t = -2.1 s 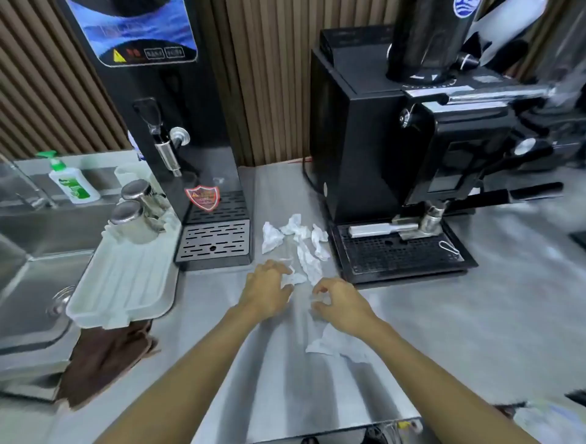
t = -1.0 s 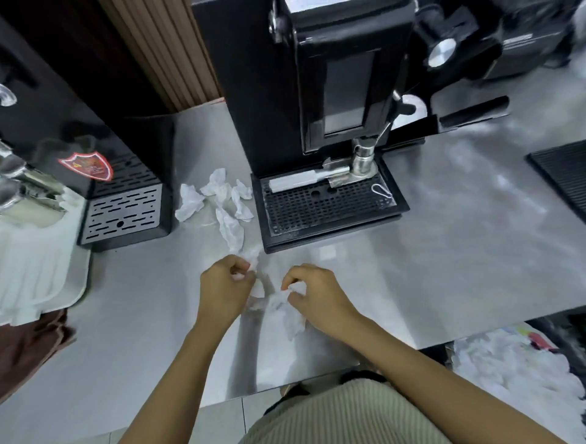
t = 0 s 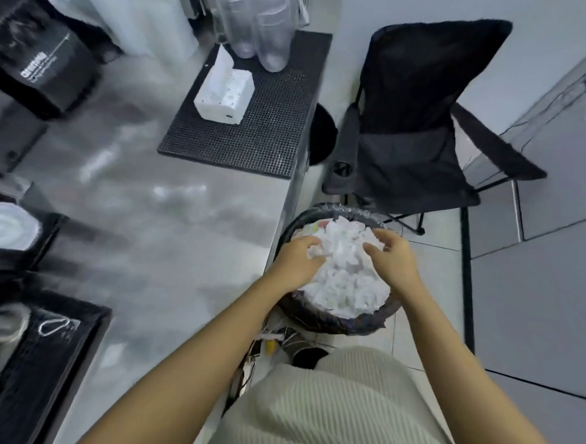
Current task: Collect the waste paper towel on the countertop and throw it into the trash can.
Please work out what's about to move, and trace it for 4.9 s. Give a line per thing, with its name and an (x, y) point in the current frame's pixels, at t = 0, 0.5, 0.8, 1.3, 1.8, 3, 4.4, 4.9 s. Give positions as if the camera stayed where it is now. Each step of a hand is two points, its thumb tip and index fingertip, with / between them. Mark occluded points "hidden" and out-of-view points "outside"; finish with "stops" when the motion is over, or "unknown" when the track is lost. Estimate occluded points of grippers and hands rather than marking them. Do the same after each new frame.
crumpled white paper towel: outside outside outside outside outside outside (242, 224) hidden
long crumpled white paper towel: outside outside outside outside outside outside (287, 222) hidden
left hand: (325, 254)/(320, 239) (268, 284)/(271, 275) (183, 365)/(184, 353) outside outside outside (250, 235)/(248, 233) (325, 256)/(323, 250)
right hand: (367, 241)/(373, 229) (280, 255)/(276, 254) (193, 328)/(189, 331) outside outside outside (290, 241)/(281, 230) (373, 244)/(377, 230)

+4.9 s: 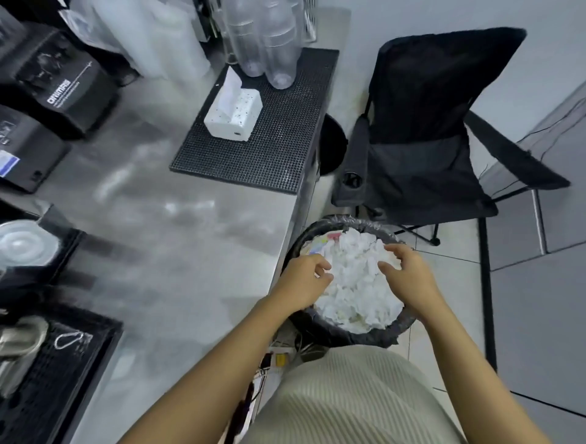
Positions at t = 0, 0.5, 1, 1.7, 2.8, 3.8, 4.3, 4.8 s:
crumpled white paper towel: outside outside outside outside outside outside (82, 381) (235, 249)
small crumpled white paper towel: outside outside outside outside outside outside (139, 354) (283, 251)
left hand: (331, 273)/(330, 266) (297, 281)/(303, 276) (184, 365)/(186, 360) outside outside outside (63, 387)/(59, 402) (236, 252)/(231, 252)
right hand: (381, 261)/(385, 245) (310, 262)/(307, 256) (200, 345)/(196, 341) outside outside outside (141, 368)/(112, 369) (276, 261)/(270, 247)

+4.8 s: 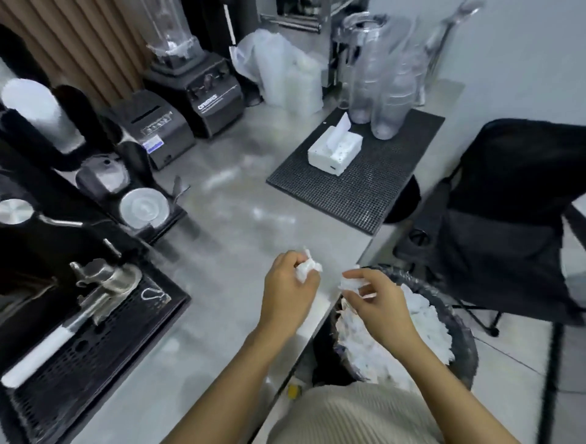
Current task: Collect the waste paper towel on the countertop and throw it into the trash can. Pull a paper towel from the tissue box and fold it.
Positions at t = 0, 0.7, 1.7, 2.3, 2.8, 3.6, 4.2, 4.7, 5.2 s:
clean white paper towel sheet: (339, 132) (339, 132) (339, 132) (334, 135) (330, 78) (271, 201) (240, 264) (106, 384) outside
left hand: (314, 270)/(311, 268) (395, 298)/(389, 292) (327, 179)/(330, 172) (337, 139)/(319, 137) (327, 75)/(328, 101) (272, 200)/(274, 203) (233, 255)/(239, 253) (100, 388)/(95, 367) outside
right hand: (345, 290)/(343, 276) (447, 328)/(446, 314) (327, 162)/(356, 130) (329, 157)/(355, 131) (324, 160)/(356, 131) (324, 160)/(355, 130) (252, 257)/(255, 256) (132, 355)/(130, 349) outside

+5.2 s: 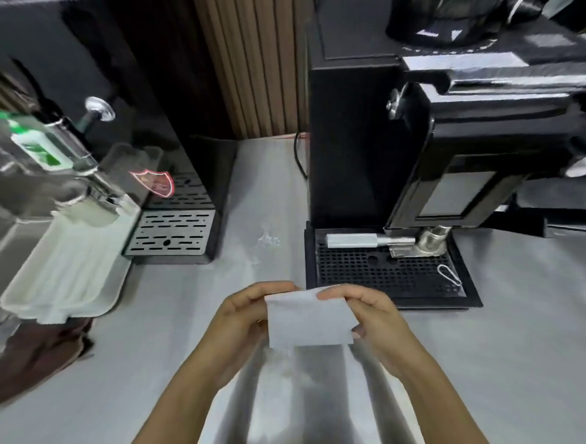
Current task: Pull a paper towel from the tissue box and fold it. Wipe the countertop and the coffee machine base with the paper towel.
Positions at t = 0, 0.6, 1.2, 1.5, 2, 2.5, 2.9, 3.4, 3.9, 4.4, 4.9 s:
clean white paper towel sheet: (309, 318) (258, 293) (257, 293) (250, 292) (250, 291) (259, 258) (260, 195) (266, 250) (265, 253) (277, 215) (266, 213)
left hand: (278, 309)/(294, 293) (253, 282)/(254, 276) (237, 289)/(249, 271) (250, 286)/(250, 278) (276, 303)/(263, 275) (263, 259)/(266, 250) (251, 198)/(261, 194) (253, 257)/(267, 254) (248, 267)/(264, 257) (265, 226)/(276, 218) (255, 220)/(266, 210)
right hand: (340, 305)/(320, 304) (275, 284)/(284, 264) (285, 300)/(268, 294) (277, 293)/(262, 290) (280, 270)/(267, 264) (266, 255)/(268, 248) (279, 263)/(278, 248) (291, 258)/(280, 247) (291, 250)/(284, 249) (310, 250)/(293, 245) (311, 251)/(294, 247)

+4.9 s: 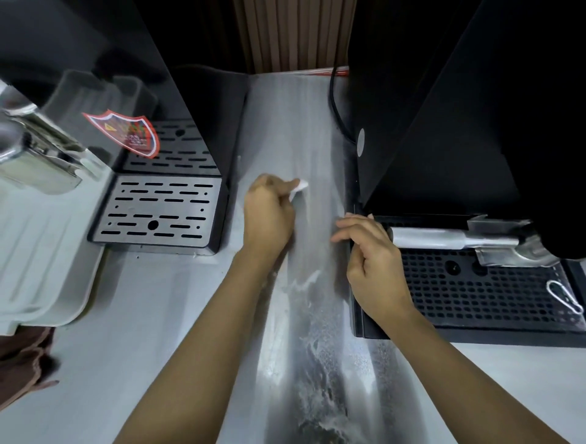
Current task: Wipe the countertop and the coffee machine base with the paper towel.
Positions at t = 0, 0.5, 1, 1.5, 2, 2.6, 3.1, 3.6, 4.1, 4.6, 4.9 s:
clean white paper towel sheet: (299, 188) (330, 279) (342, 275) (330, 239) (278, 230) (271, 256) (314, 326) (330, 323) (294, 306) (245, 287) (319, 390)
left hand: (281, 197)/(295, 182) (308, 293)/(330, 280) (324, 297)/(342, 275) (308, 256)/(333, 239) (261, 238)/(277, 229) (253, 271)/(269, 255) (288, 345)/(313, 327) (303, 348)/(329, 326) (271, 329)/(290, 309) (227, 304)/(242, 287) (298, 427)/(320, 396)
right hand: (364, 249)/(338, 240) (367, 252)/(339, 239) (370, 254)/(341, 239) (368, 251)/(339, 238) (372, 266)/(345, 261) (385, 278)/(353, 270) (390, 291)/(350, 272) (369, 285)/(348, 274) (373, 290)/(348, 286) (370, 290)/(346, 285) (369, 290)/(347, 287)

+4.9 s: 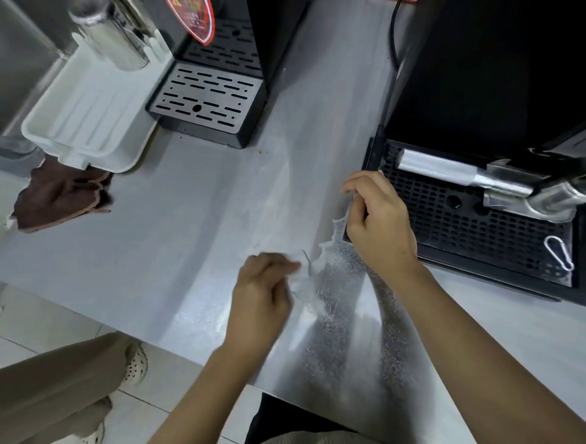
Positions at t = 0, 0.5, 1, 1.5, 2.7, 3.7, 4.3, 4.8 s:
clean white paper towel sheet: (299, 265) (261, 242) (225, 239) (188, 259) (168, 308) (315, 329) (315, 307) (320, 284)
left hand: (274, 284)/(299, 271) (243, 262)/(256, 245) (210, 260)/(221, 242) (180, 276)/(190, 258) (164, 330)/(170, 309) (308, 348)/(315, 321) (300, 319)/(317, 303) (305, 291)/(319, 278)
right hand: (366, 199)/(346, 192) (360, 199)/(344, 197) (355, 201)/(341, 200) (328, 236)/(315, 237) (391, 224)/(357, 216) (386, 213)/(366, 212) (404, 197)/(390, 187) (397, 192)/(395, 185)

